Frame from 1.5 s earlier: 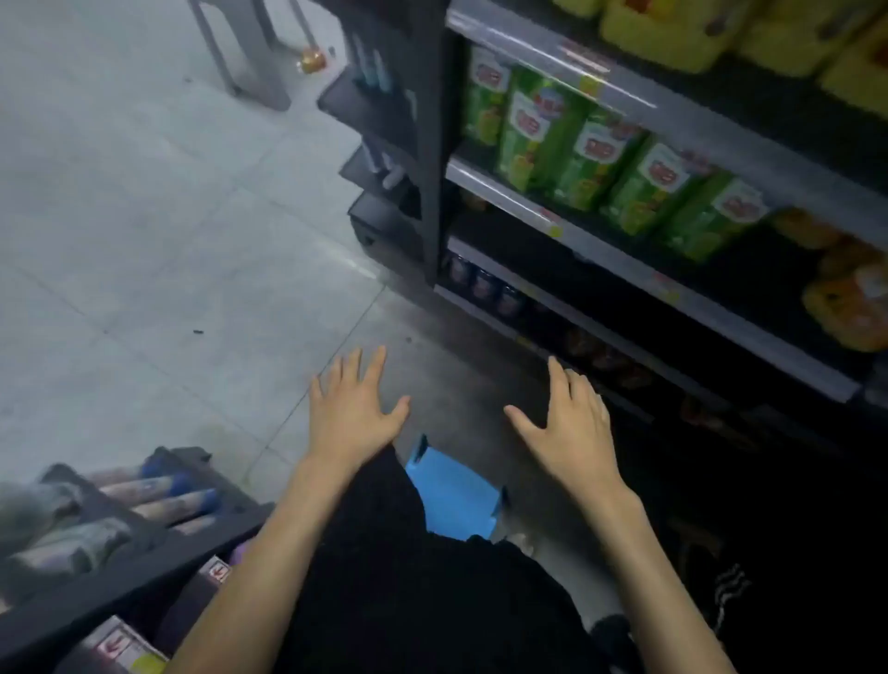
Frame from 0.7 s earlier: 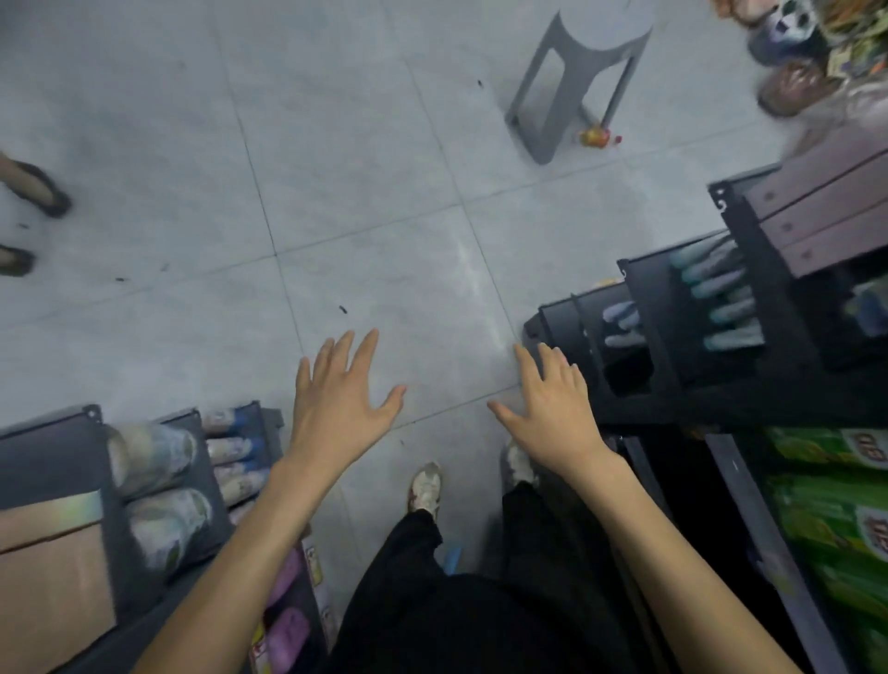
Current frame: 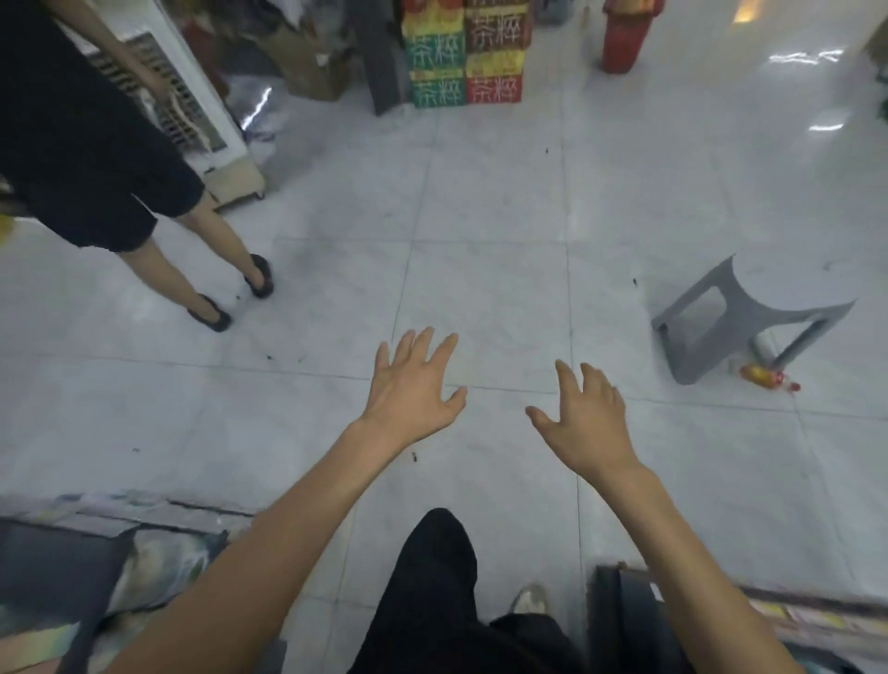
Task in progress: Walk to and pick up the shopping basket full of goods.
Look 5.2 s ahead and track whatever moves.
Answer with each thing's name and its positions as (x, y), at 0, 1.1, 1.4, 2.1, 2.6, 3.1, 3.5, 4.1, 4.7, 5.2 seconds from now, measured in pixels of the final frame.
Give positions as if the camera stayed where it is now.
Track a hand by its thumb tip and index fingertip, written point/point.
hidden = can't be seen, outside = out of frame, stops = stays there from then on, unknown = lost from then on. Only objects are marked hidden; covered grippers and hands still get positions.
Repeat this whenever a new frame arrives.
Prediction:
left hand: (465, 383)/(450, 328) (547, 12)/outside outside outside outside outside outside outside outside outside
right hand: (531, 405)/(564, 362) (610, 3)/outside outside outside outside outside outside outside outside outside

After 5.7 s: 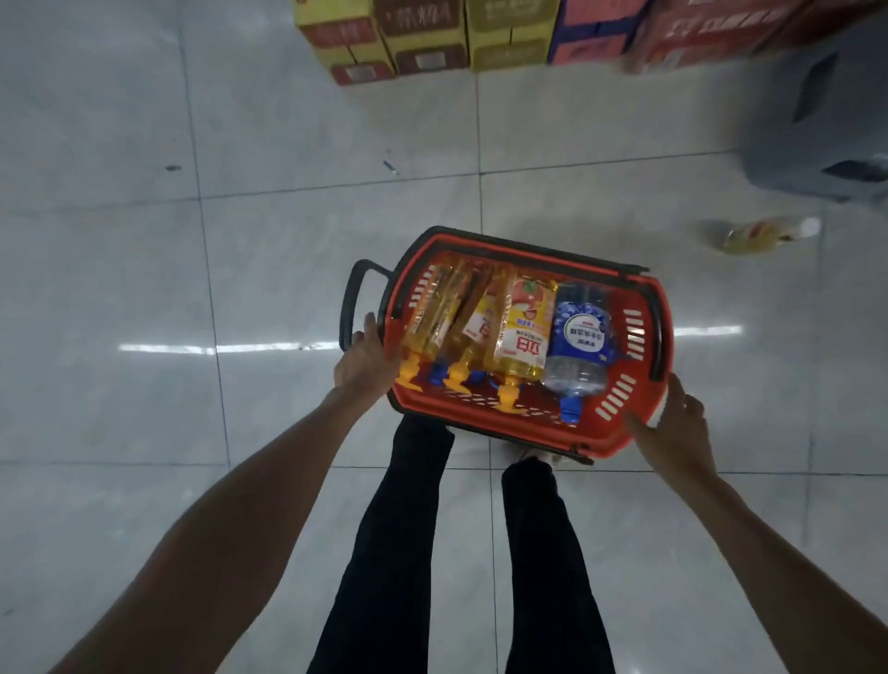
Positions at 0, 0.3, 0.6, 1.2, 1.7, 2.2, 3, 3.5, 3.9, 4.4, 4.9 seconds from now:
red shopping basket: (524, 345) (521, 345) (511, 350) (513, 377) (454, 414) (236, 336) outside outside outside outside outside
left hand: (406, 332)/(373, 317) (399, 310)/(384, 324) (409, 306)/(401, 310) (368, 344)/(358, 353) (18, 434)/(11, 482) outside outside outside outside outside outside
right hand: (615, 408)/(664, 378) (622, 353)/(662, 344) (640, 348)/(657, 357) (673, 361)/(683, 360) (825, 425)/(867, 442) (88, 58)/(168, 97) outside outside outside outside outside

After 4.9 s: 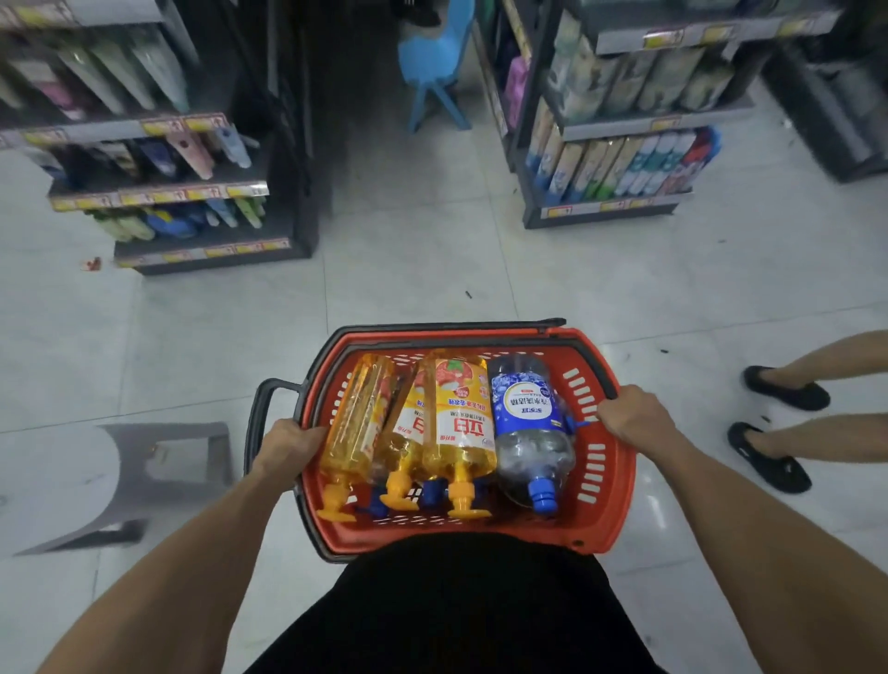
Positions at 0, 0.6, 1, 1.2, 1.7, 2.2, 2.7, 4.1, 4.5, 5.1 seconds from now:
red shopping basket: (463, 439) (454, 239) (431, 137) (430, 112) (421, 59) (375, 44) (381, 25) (389, 71) (388, 160) (386, 165)
left hand: (328, 429)/(316, 439) (349, 212)/(339, 230) (334, 105)/(324, 125) (340, 70)/(331, 90) (362, 20)/(360, 52) (338, 32)/(345, 59) (404, 6)/(417, 16) (448, 45)/(458, 45) unknown
right hand: (598, 400)/(608, 408) (553, 149)/(563, 160) (508, 44)/(518, 55) (506, 15)/(512, 28) outside outside outside (321, 37)/(316, 44) (334, 115)/(324, 125) (342, 129)/(330, 137)

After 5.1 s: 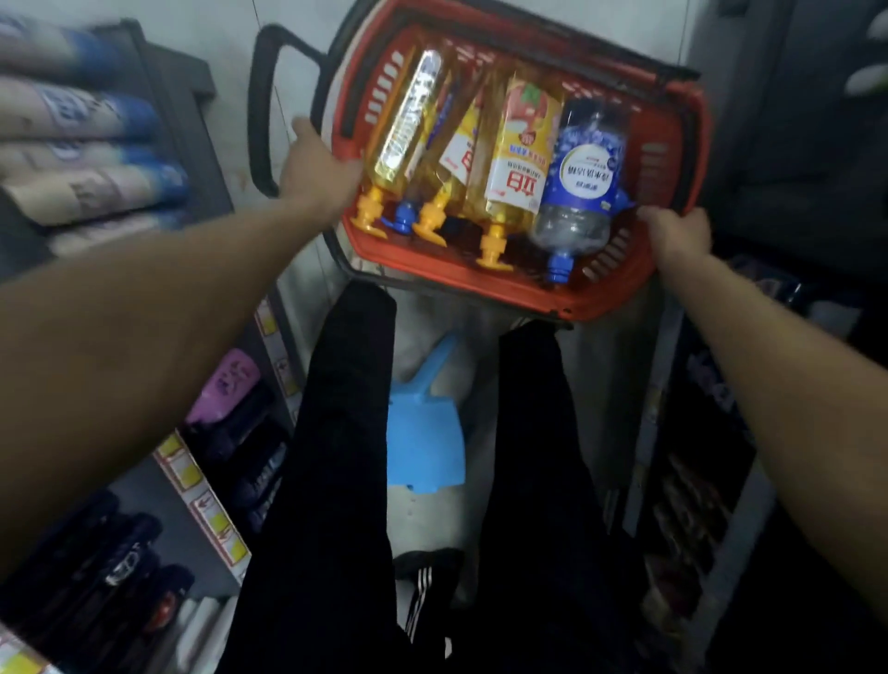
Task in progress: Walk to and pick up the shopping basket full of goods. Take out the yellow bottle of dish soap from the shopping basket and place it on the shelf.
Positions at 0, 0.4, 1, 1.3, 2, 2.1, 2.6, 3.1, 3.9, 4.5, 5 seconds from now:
red shopping basket: (511, 156) (509, 165) (509, 165) (509, 165) (509, 165) (509, 165) (509, 165) (495, 161) (537, 175) (527, 166) (564, 142)
left hand: (367, 150)/(321, 142) (384, 283)/(380, 236) (442, 214)/(441, 163) (493, 162)/(492, 100) (499, 221)/(504, 148) (494, 231)/(499, 158) (470, 256)/(475, 193) (476, 272)/(463, 207) (472, 198)/(499, 158) (465, 211)/(431, 161) (470, 104)/(500, 33)
right hand: (635, 209)/(662, 213) (613, 248)/(670, 231) (557, 193)/(599, 152) (540, 179)/(582, 125) (534, 245)/(566, 200) (538, 260)/(573, 220) (586, 274)/(620, 235) (618, 259)/(673, 222) (592, 312)/(624, 279) (629, 289)/(705, 249) (579, 281)/(660, 281)

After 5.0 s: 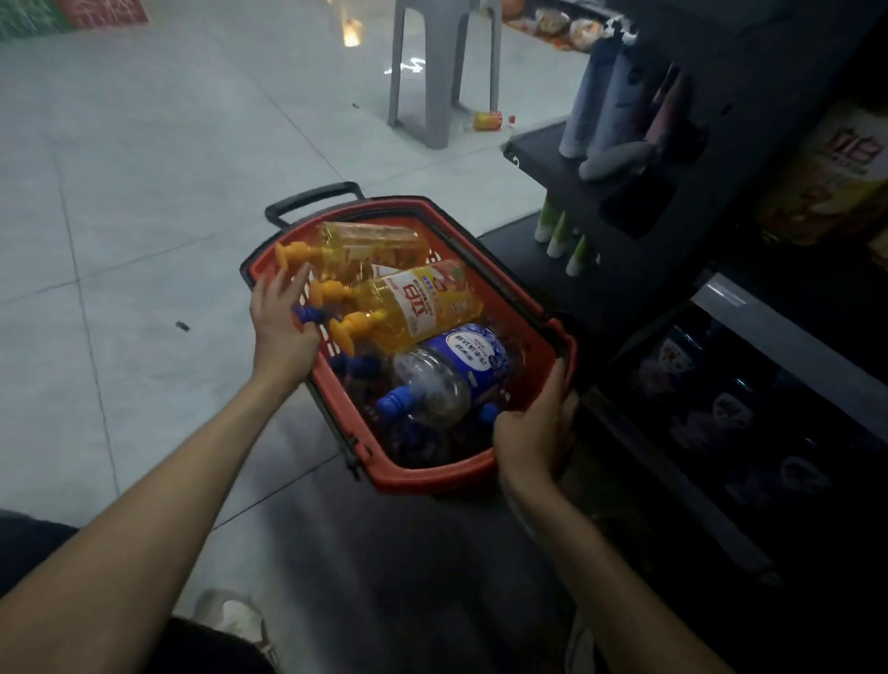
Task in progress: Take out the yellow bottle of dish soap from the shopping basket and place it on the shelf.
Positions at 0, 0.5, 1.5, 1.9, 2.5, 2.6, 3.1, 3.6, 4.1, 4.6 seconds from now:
red shopping basket: (409, 345) (402, 343) (389, 347) stops
yellow dish soap pump bottle: (416, 304) (416, 304) (416, 304) (416, 304) (416, 304) (416, 304) (387, 302) (385, 301) (375, 302) (487, 226)
left hand: (304, 332)/(304, 271) (348, 393)/(310, 335) (307, 381)/(276, 320) (383, 393)/(421, 331) (399, 391)/(417, 351) (396, 398)/(412, 354) (382, 423)/(405, 371) (382, 423)/(404, 375) (380, 407)/(398, 356) (457, 298)/(441, 253)
right hand: (504, 419)/(566, 355) (511, 403)/(567, 326) (484, 406)/(523, 353) (474, 419)/(467, 362) (466, 357)/(455, 340) (451, 353)/(436, 328) (409, 324)/(392, 268) (395, 326)/(378, 275) (369, 324)/(379, 289) (465, 252)/(504, 198)

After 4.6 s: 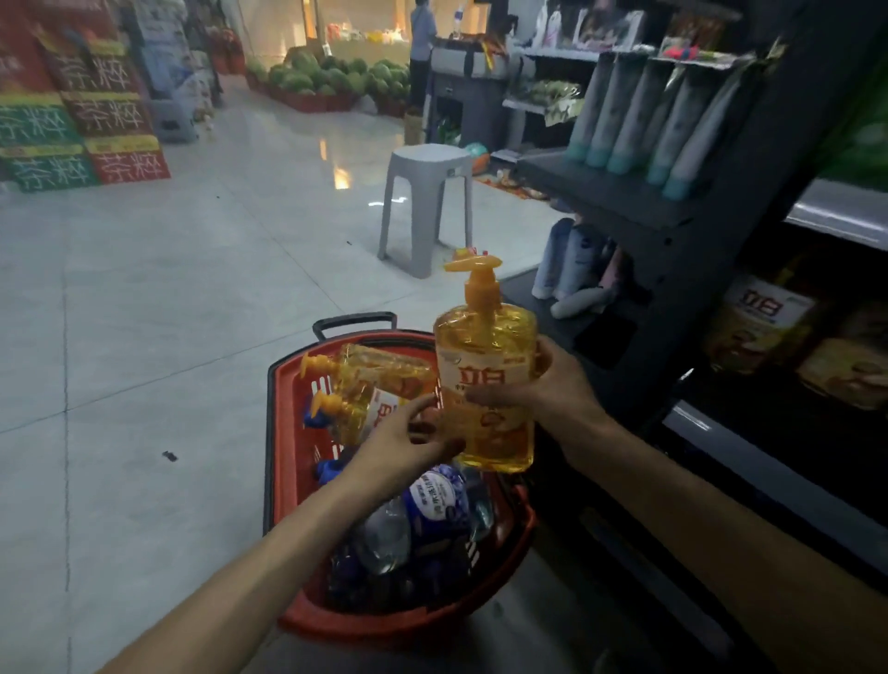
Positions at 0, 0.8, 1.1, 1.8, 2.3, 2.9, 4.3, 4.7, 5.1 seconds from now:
yellow dish soap pump bottle: (487, 378) (823, 414) outside (884, 365) (871, 364) outside hidden hidden hidden
yellow dish soap pump bottle: (375, 416) (375, 416) (375, 416) (375, 416) (375, 416) (375, 416) (389, 419) (391, 423) (393, 427)
left hand: (464, 439)/(446, 395) (826, 473)/(788, 425) (877, 436)/(866, 389) (848, 394)/(836, 348) (838, 384)/(817, 341) (783, 406)/(769, 366) (359, 478)/(345, 448) (366, 486)/(348, 457) (345, 501)/(331, 477)
right hand: (471, 401)/(498, 352) (779, 460)/(800, 408) (863, 438)/outside (858, 391)/outside (859, 402)/outside (817, 408)/(859, 362) (376, 455)/(387, 395) (389, 445)/(390, 391) (376, 445)/(393, 395)

